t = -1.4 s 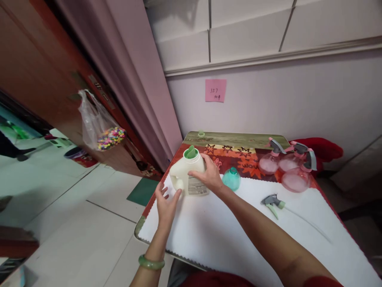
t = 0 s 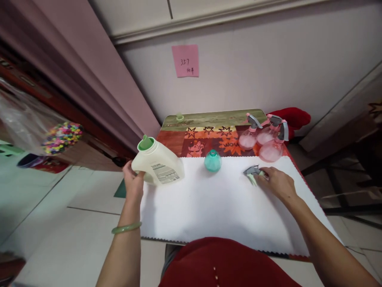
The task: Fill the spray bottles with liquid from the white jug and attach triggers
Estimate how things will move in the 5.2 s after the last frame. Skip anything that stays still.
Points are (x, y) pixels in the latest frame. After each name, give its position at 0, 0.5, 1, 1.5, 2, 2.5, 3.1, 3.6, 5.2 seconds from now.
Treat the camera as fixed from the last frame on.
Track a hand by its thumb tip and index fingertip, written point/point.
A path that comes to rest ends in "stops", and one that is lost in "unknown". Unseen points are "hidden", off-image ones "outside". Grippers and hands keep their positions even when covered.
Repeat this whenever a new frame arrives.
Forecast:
teal spray bottle: (213, 162) (212, 162) (212, 164) (211, 172) (202, 177) (203, 179) (199, 182) (199, 180) (200, 177)
grey and green spray trigger: (254, 172) (284, 161) (345, 146) (268, 145) (220, 138) (223, 135) (218, 135) (212, 135) (222, 139)
right hand: (258, 174)/(260, 171) (275, 162)/(266, 159) (292, 146)/(293, 134) (237, 154)/(241, 140) (207, 147)/(202, 143) (215, 147)/(201, 145) (209, 150)/(198, 148) (200, 152)/(199, 149) (210, 143)/(201, 147)

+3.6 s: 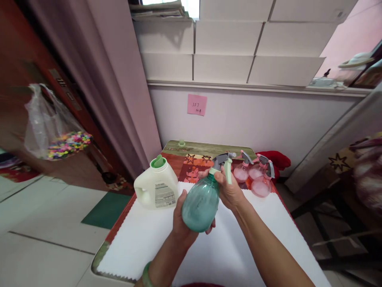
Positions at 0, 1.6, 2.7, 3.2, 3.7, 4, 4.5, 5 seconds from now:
teal spray bottle: (201, 204) (203, 201) (202, 194) (203, 193) (203, 191) (200, 191) (208, 199) (203, 204)
left hand: (186, 190)/(211, 195) (208, 206)/(197, 191) (213, 204)/(184, 187) (183, 190)/(206, 192) (213, 203)/(193, 181) (212, 201)/(193, 181) (203, 206)/(210, 196) (185, 196)/(217, 209)
right hand: (214, 173)/(210, 172) (220, 168)/(210, 171) unknown

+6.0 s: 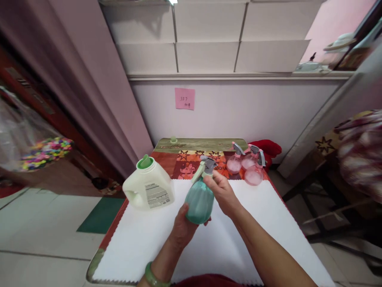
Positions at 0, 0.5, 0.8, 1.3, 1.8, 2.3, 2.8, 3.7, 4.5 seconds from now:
teal spray bottle: (199, 201) (215, 199) (236, 179) (238, 176) stops
grey and green spray trigger: (207, 166) (227, 176) (243, 165) (241, 160) stops
left hand: (187, 199)/(201, 197) (203, 199)/(208, 201) (211, 214)/(208, 210) (211, 217)/(209, 212) (213, 220)/(212, 216) (212, 223)/(212, 221) (211, 224)/(212, 224) (211, 219)/(210, 219) (214, 221)/(213, 221)
right hand: (203, 178)/(198, 174) (212, 203)/(219, 188) (232, 182)/(244, 173) (234, 180)/(248, 172) (235, 183)/(246, 180) (236, 184)/(245, 182) (234, 183)/(245, 182) (242, 187)/(244, 188) (219, 207)/(220, 211)

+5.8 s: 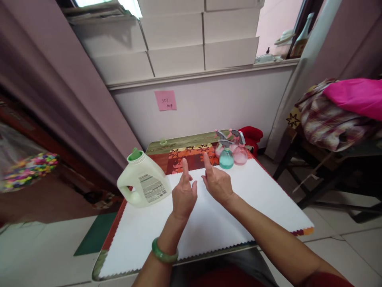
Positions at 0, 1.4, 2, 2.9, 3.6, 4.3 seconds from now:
white detergent jug: (144, 181) (151, 182) (171, 174) (177, 168) stops
teal spray bottle: (226, 159) (226, 159) (226, 159) (226, 159) (224, 162) (199, 210)
grey and green spray trigger: (226, 143) (226, 143) (226, 143) (226, 143) (224, 155) (172, 178)
left hand: (195, 181)/(189, 164) (144, 187)/(140, 187) (197, 177)/(196, 176) (210, 175)/(196, 166) (214, 205)/(214, 204) (183, 184)/(189, 180)
right hand: (205, 175)/(204, 154) (213, 189)/(218, 193) (214, 190)/(218, 193) (224, 169)/(233, 163) (220, 165)/(229, 154) (210, 205)/(205, 191)

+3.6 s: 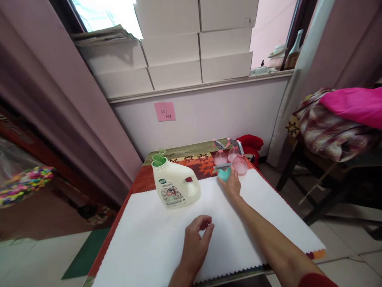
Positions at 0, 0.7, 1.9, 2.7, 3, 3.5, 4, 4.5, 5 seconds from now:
teal spray bottle: (224, 174) (193, 234) (191, 239) (189, 233) (195, 232) (208, 184) (186, 162) (181, 157) (178, 156)
grey and green spray trigger: (223, 167) (164, 197) (155, 207) (150, 198) (99, 200) (124, 221) (130, 224) stops
left hand: (212, 224)/(212, 222) (177, 204)/(184, 198) (163, 206)/(181, 203) (156, 198)/(173, 197) (109, 194)/(136, 185) (124, 213)/(139, 211) (137, 219)/(149, 216) stops
right hand: (220, 177)/(229, 166) (206, 227)/(202, 209) (207, 219)/(180, 249) (198, 262)/(194, 223) (200, 258)/(199, 218) (211, 191)/(210, 177) (183, 168)/(191, 150) (179, 163)/(185, 145) (177, 165)/(180, 144)

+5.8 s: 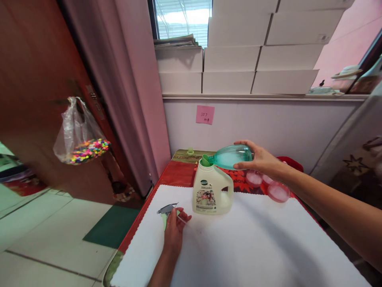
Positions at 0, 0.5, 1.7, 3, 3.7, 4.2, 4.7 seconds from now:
teal spray bottle: (232, 157) (231, 156) (227, 149) (215, 146) (217, 146) (229, 150) (237, 151)
right hand: (234, 165)/(234, 145) (234, 166)/(232, 143) (231, 160)/(221, 135) (225, 153)/(199, 139) (228, 154)/(204, 137) (234, 160)/(222, 134) (240, 162)/(238, 138)

